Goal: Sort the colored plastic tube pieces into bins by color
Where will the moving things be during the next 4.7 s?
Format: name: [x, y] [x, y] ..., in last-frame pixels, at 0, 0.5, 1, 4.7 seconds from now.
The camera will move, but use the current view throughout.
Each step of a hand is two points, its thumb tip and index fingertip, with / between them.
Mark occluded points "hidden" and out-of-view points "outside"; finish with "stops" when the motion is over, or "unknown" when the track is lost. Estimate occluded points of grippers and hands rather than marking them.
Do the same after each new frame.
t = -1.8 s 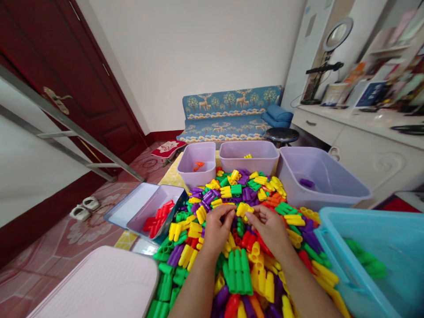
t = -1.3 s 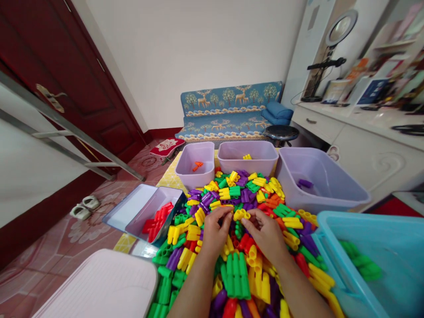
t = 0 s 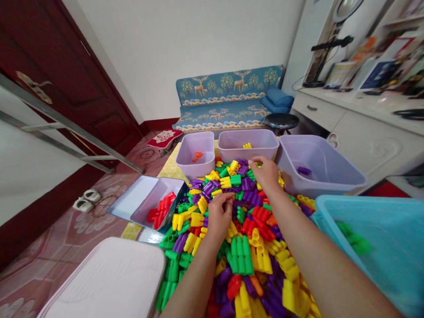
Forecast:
left hand: [231, 200]/[237, 197] [242, 163]/[243, 158] [239, 169]/[240, 169] unknown
right hand: [251, 161]/[251, 161] [247, 161]/[246, 161] [242, 167]/[241, 171] [231, 182]/[232, 182]

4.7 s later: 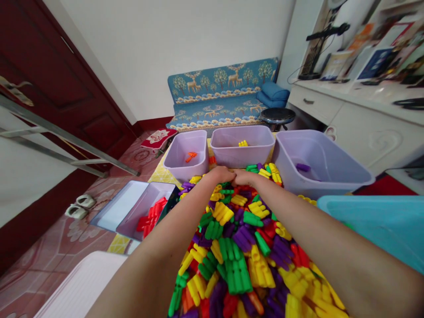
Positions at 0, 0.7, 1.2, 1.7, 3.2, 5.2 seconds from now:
pile of mixed colored tube pieces: [237, 231] [238, 250] [246, 237] [248, 238] [246, 244] [242, 244]

